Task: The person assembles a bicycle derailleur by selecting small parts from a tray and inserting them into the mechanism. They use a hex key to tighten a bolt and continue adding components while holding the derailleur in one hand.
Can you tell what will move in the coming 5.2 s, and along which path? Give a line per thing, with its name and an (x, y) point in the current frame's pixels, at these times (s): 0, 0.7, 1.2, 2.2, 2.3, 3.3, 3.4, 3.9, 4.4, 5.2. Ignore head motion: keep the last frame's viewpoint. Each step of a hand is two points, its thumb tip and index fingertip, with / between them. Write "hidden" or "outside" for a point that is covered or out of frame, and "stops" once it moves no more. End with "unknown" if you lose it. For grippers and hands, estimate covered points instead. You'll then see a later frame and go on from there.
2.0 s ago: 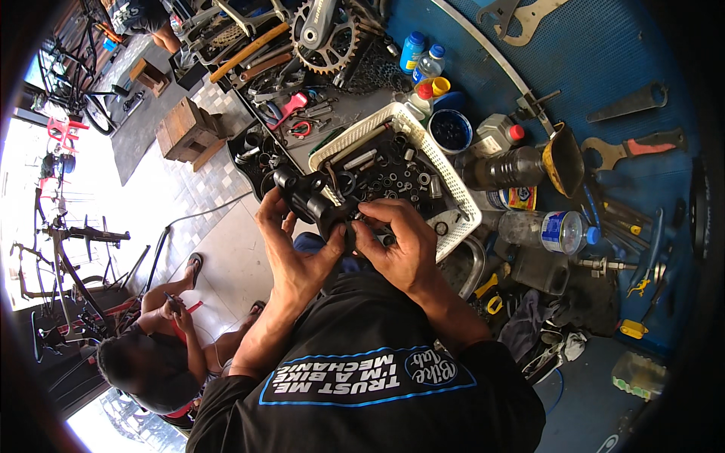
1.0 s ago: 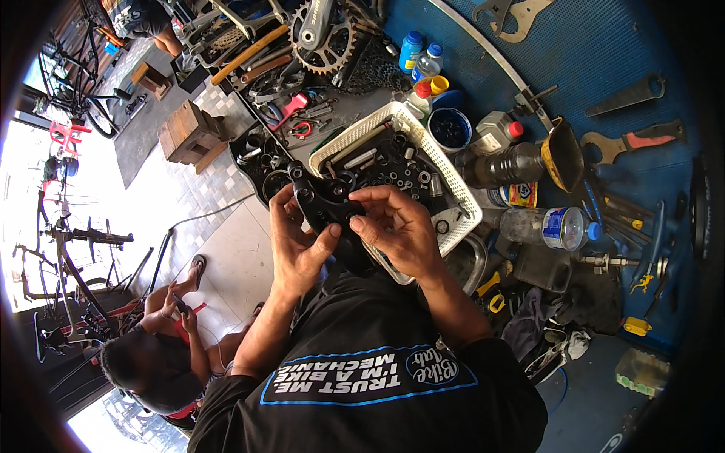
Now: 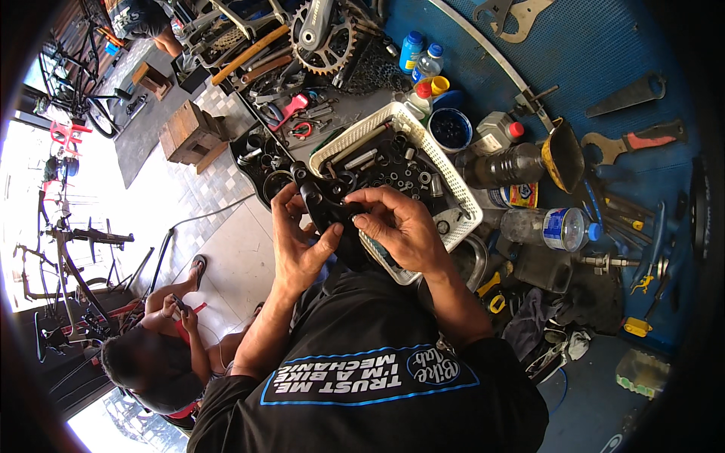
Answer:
black bicycle rocker linkage: (332, 213) (322, 217) (315, 224) (332, 214) (332, 212) (330, 205) (331, 205) (333, 211) (316, 214) (314, 220)
small silver bushing: hidden hidden (340, 259) (344, 228) (348, 221) hidden hidden (356, 198) hidden hidden
left hand: (340, 228)/(301, 183) (349, 269)/(299, 179) (344, 268)/(293, 183) (338, 242)/(309, 174) (340, 234)/(312, 172) (354, 210)/(298, 175) (353, 209)/(300, 173) (282, 188)/(337, 178) (270, 190)/(352, 187) (270, 198)/(354, 192)
right hand: (355, 222)/(351, 198) (351, 257)/(354, 214) (355, 266)/(347, 241) (354, 237)/(352, 206) (356, 232)/(355, 198) (361, 217)/(369, 197) (358, 221)/(366, 194) (381, 221)/(400, 177) (408, 202)/(414, 179) (407, 211)/(410, 189)

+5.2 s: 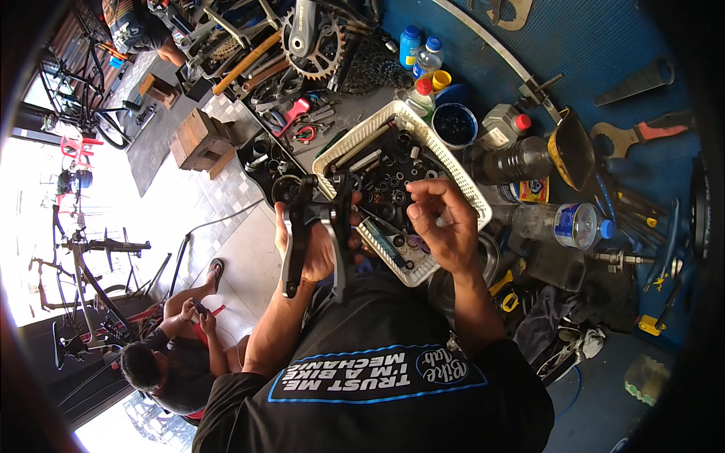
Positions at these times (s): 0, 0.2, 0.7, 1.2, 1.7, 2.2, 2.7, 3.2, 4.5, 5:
black bicycle rocker linkage: (317, 222) (340, 218) (339, 219) (339, 213) (340, 209) (333, 204) (329, 200) (310, 215) (321, 233) (316, 235)
small silver bushing: hidden hidden (351, 221) (359, 223) (365, 224) (363, 218) (360, 213) (428, 189) hidden hidden
left hand: (272, 203)/(356, 192) (303, 203)/(342, 185) (332, 206)/(330, 180) (339, 209)/(311, 175) (348, 211)/(307, 173) (345, 205)/(293, 171) (346, 204)/(295, 169) (292, 194)/(289, 179) (301, 211)/(310, 194) (300, 213)/(305, 195)
right hand: (407, 210)/(410, 188) (370, 236)/(371, 199) (361, 231)/(363, 188) (356, 237)/(358, 200) (356, 237)/(363, 199) (354, 226)/(363, 204) (356, 219)/(362, 200) (426, 192)/(430, 181) (404, 168)/(408, 164) (399, 159)/(395, 152)

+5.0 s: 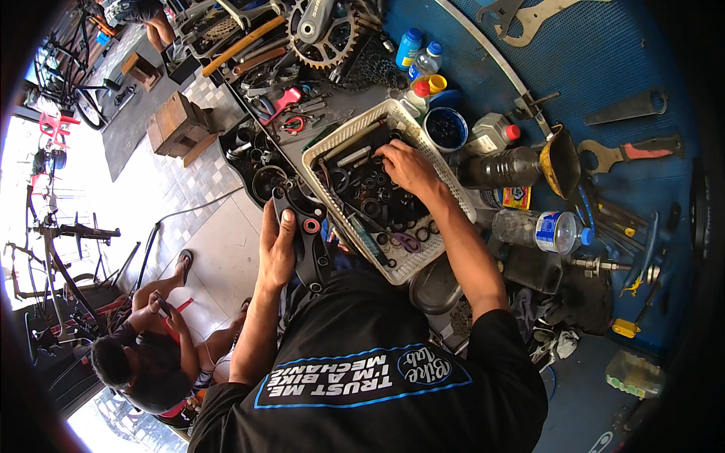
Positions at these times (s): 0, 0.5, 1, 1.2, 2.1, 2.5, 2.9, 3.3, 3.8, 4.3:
right hand: (386, 161)/(382, 154) (384, 165)/(385, 159) (391, 173)/(386, 157) (395, 166)/(391, 151) (410, 187)/(409, 176) (407, 188)/(411, 182) (411, 177)/(410, 170) (404, 182)/(405, 178) (397, 183)/(404, 181) (389, 184)/(393, 184)

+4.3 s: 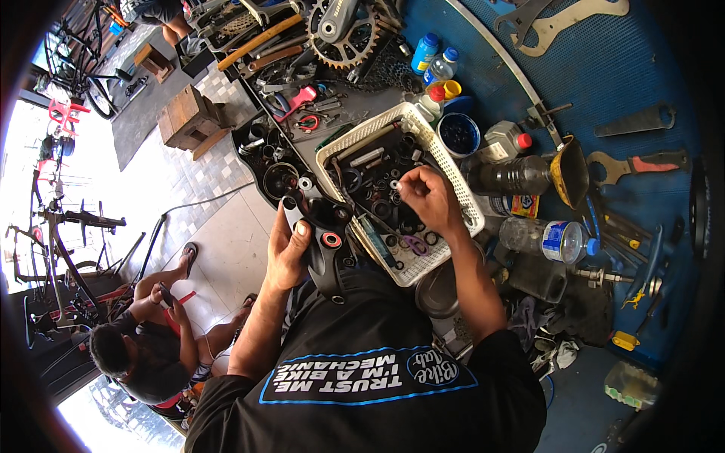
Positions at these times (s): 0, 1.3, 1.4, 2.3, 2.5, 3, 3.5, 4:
black bicycle rocker linkage: (322, 238) (338, 239) (339, 238) (330, 241) (323, 243) stops
small silver flanged spacer: (395, 185) (356, 221) (358, 223) (355, 223) (353, 231) (348, 236) (352, 233) (353, 233)
left hand: (302, 225)/(303, 190) (327, 252)/(311, 199) (339, 257)/(309, 199) (295, 227)/(307, 198) (277, 229)/(316, 202) (262, 230)/(328, 202) (275, 240)/(316, 202) (277, 244)/(314, 201)
right hand: (400, 186)/(405, 187) (363, 234)/(367, 209) (365, 231)/(368, 209) (378, 216)/(373, 202) (389, 210)/(382, 198) (392, 211)/(386, 197) (390, 215)/(392, 190) (389, 214)/(396, 186)

